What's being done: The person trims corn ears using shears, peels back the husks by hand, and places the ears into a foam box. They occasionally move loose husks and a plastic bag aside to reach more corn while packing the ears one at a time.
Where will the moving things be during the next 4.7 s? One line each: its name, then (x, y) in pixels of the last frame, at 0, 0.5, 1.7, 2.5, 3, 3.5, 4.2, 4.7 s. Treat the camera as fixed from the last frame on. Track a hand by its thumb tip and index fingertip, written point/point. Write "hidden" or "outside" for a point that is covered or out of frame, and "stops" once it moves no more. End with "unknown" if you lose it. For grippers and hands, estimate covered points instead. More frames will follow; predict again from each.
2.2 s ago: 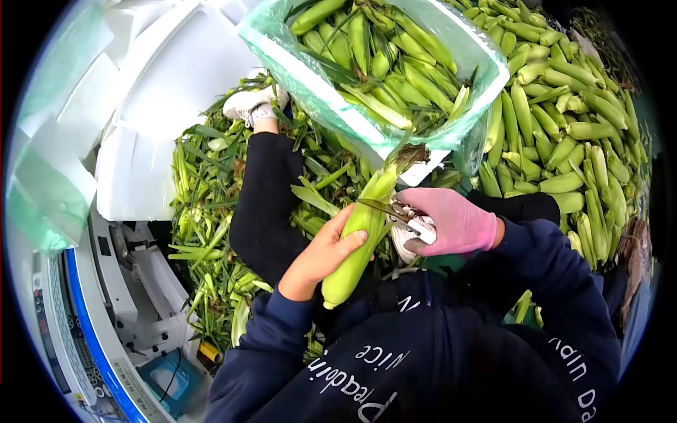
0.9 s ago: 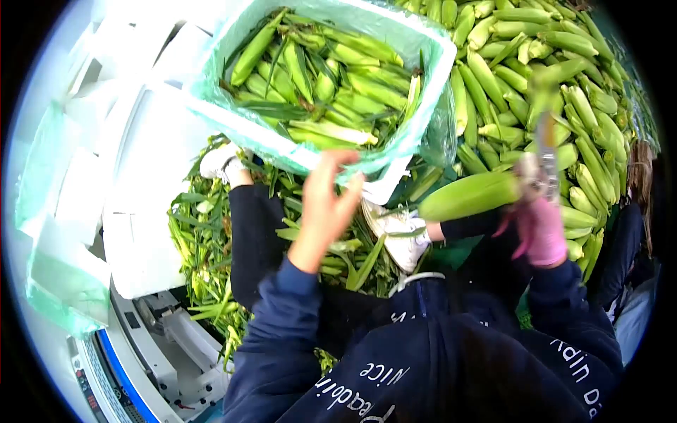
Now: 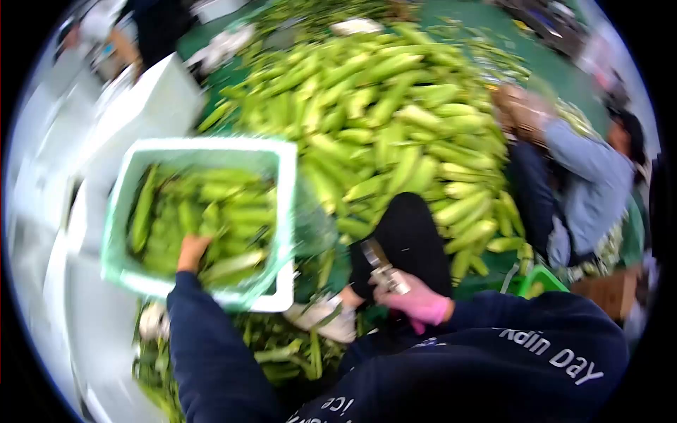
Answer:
pruning shears with pink handles: (385, 275) (334, 281) (265, 366) (300, 356) (296, 356) (283, 359) (293, 361) (292, 335)
green corn ear: (190, 224) (107, 303) (220, 420) (216, 393) (223, 414) (243, 396) (234, 393) (255, 375)
left hand: (210, 237)/(206, 242) (127, 323)/(106, 301) outside/(201, 384) (208, 403)/(204, 386) (224, 399)/(200, 405) (254, 391)/(222, 389) (232, 402)/(228, 382) (244, 389)/(249, 365)
right hand: (379, 300)/(374, 284) (335, 304)/(322, 288) (279, 390)/(268, 387) (312, 368)/(298, 354) (305, 378)/(284, 356) (303, 384)/(287, 372) (303, 381)/(294, 374) (298, 360)/(279, 347)

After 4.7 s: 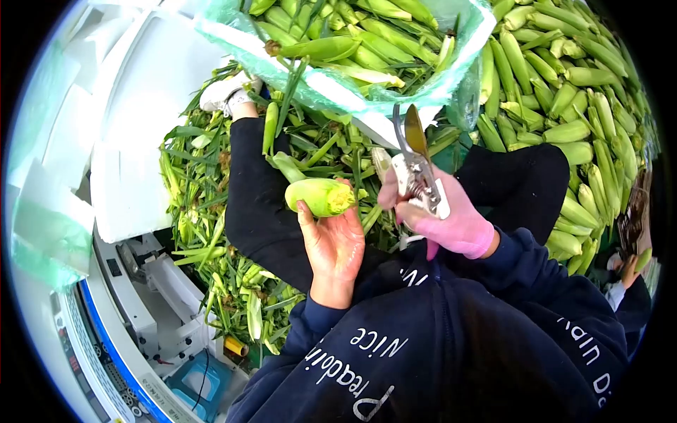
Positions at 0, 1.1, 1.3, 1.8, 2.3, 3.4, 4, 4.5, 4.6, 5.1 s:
pruning shears with pink handles: (419, 178) (613, 214) (550, 177) (417, 161) (360, 212) (378, 198) (367, 189) (429, 182) (438, 164) (471, 178)
green corn ear: (319, 197) (627, 214) hidden hidden hidden hidden hidden hidden hidden hidden
green corn ear: (317, 50) (337, 48) (369, 12) (361, 156) (300, 207) (282, 189) (279, 210) (316, 202) (340, 201) (423, 198)
left hand: (292, 205)/(321, 180) (334, 58)/(325, 47) (357, 41)/(342, 12) (347, 195)/(336, 146) (337, 246)/(316, 194) (269, 213)/(261, 191) (255, 235)/(268, 202) (285, 209)/(312, 187) (305, 206)/(333, 187) (389, 186)/(415, 227)
right hand: (400, 213)/(388, 181) (611, 213)/(608, 201) (544, 186)/(529, 165) (415, 183)/(414, 154) (368, 257)/(345, 248) (372, 238)/(369, 207) (355, 219)/(351, 208) (404, 222)/(399, 217) (405, 209)/(399, 192) (446, 197)/(443, 178)

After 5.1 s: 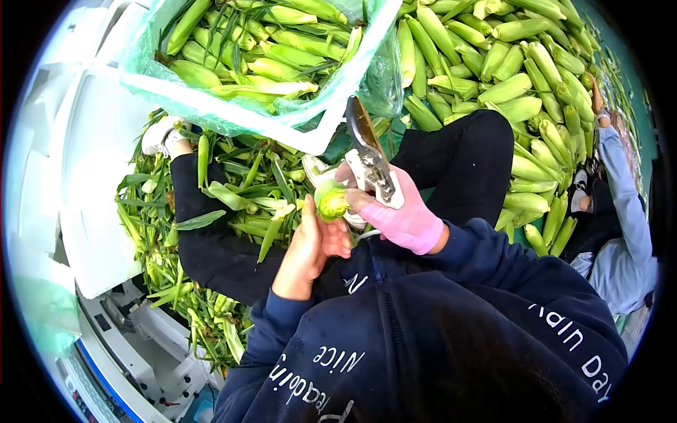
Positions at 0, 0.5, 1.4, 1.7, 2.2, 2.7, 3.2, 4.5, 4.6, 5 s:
pruning shears with pink handles: (372, 169) (405, 162) (436, 121) (470, 125) (426, 225) (396, 212) (421, 172) (347, 197) (333, 206) (312, 188)
green corn ear: (331, 201) (330, 184) (366, 200) (378, 157) (437, 64) hidden hidden hidden hidden hidden
green corn ear: hidden hidden hidden hidden hidden hidden hidden (254, 206) (260, 214) (275, 225)
left hand: (304, 195)/(341, 229) (322, 192)/(311, 213) (277, 196)/(303, 187) (355, 223)/(320, 169) (425, 31)/(409, 17) (522, 81)/(514, 38) (258, 67)/(256, 66) (216, 181)/(253, 165) (228, 194)/(261, 177) (260, 199)/(299, 197)
right hand: (347, 196)/(342, 178) (358, 189)/(353, 170) (429, 135)/(415, 121) (447, 137)/(425, 120) (428, 254)/(426, 221) (394, 235)/(396, 203) (410, 190)/(408, 187) (341, 228)/(332, 205) (335, 240)/(326, 210) (320, 226)/(297, 190)

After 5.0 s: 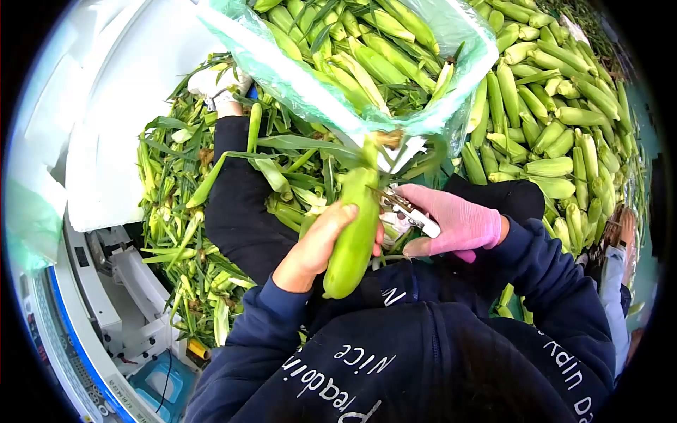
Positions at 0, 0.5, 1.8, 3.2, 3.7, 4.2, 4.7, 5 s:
pruning shears with pink handles: (407, 211) (393, 203) (365, 211) (363, 226) (305, 239) (366, 194) (424, 213) (503, 185)
green corn ear: (352, 233) (308, 243) (313, 192) (214, 288) (279, 285) (296, 244) (359, 235) (429, 224)
left hand: (351, 203)/(380, 213) (297, 240)/(340, 229) (261, 199)/(286, 181) (177, 267)/(197, 244) (247, 238)/(289, 242) (339, 263)/(275, 197) (362, 268)/(342, 179) (372, 216)/(416, 234)
right hand: (407, 250)/(388, 207) (386, 233)/(382, 226) (360, 215)/(363, 175) (347, 259)/(344, 218) (301, 271)/(287, 232) (356, 222)/(348, 200) (389, 242)/(376, 223) (490, 203)/(456, 187)

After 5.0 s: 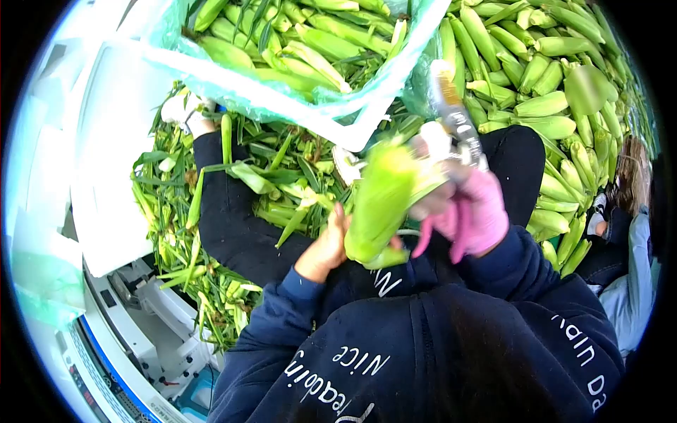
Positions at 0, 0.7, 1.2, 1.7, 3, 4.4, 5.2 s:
pruning shears with pink handles: (463, 137) (569, 143) (480, 175) (374, 197) (367, 219) (334, 270) (390, 188)
green corn ear: hidden (312, 65) outside (298, 221) (232, 206) (249, 274) (295, 237)
left hand: (332, 204)/(392, 210) (299, 95)/(293, 77) (276, 30)/outside (267, 205)/(317, 203) (189, 220)/(207, 187) (205, 257)/(250, 218) (303, 264)/(293, 210)
right hand: (448, 164)/(408, 153) (566, 140)/(557, 133) (469, 191)/(457, 191) (372, 235)/(363, 190) (365, 250)/(366, 212) (360, 328)/(316, 292) (371, 225)/(371, 215)

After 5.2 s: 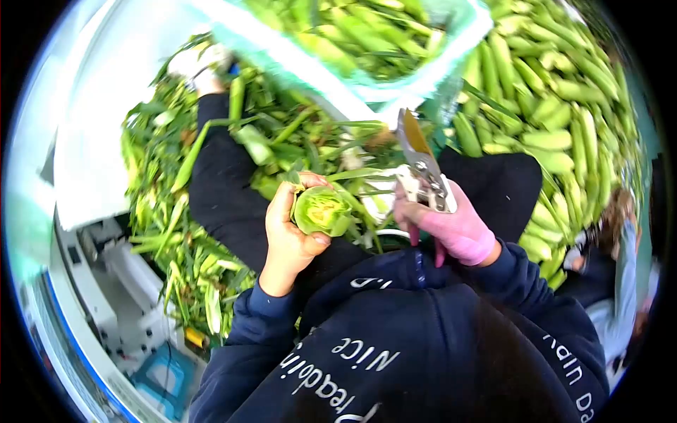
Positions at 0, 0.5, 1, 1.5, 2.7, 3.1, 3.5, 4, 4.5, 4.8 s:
pruning shears with pink handles: (425, 178) (467, 171) (449, 168) (444, 168) (528, 177) (510, 182) (426, 184) (379, 204) (374, 192) (345, 205)
green corn ear: (320, 210) (400, 194) (398, 196) (400, 175) hidden hidden hidden hidden hidden hidden
green corn ear: hidden hidden hidden hidden (345, 62) outside (307, 163) (304, 231) (241, 175) (224, 152)
left hand: (333, 239)/(317, 183) (415, 214)/(370, 164) (387, 204)/(377, 176) (401, 186)/(378, 193) (344, 73)/(354, 61) (368, 4)/outside (287, 127)/(333, 136) (293, 209)/(332, 241) (183, 145)/(220, 126) (157, 169)/(179, 145)
right hand: (403, 211)/(399, 202) (447, 198)/(425, 179) (439, 204)/(416, 179) (424, 189)/(415, 158) (521, 184)/(506, 166) (497, 198)/(487, 171) (422, 222)/(405, 169) (385, 217)/(369, 193) (369, 233)/(347, 199) (339, 243)/(335, 214)

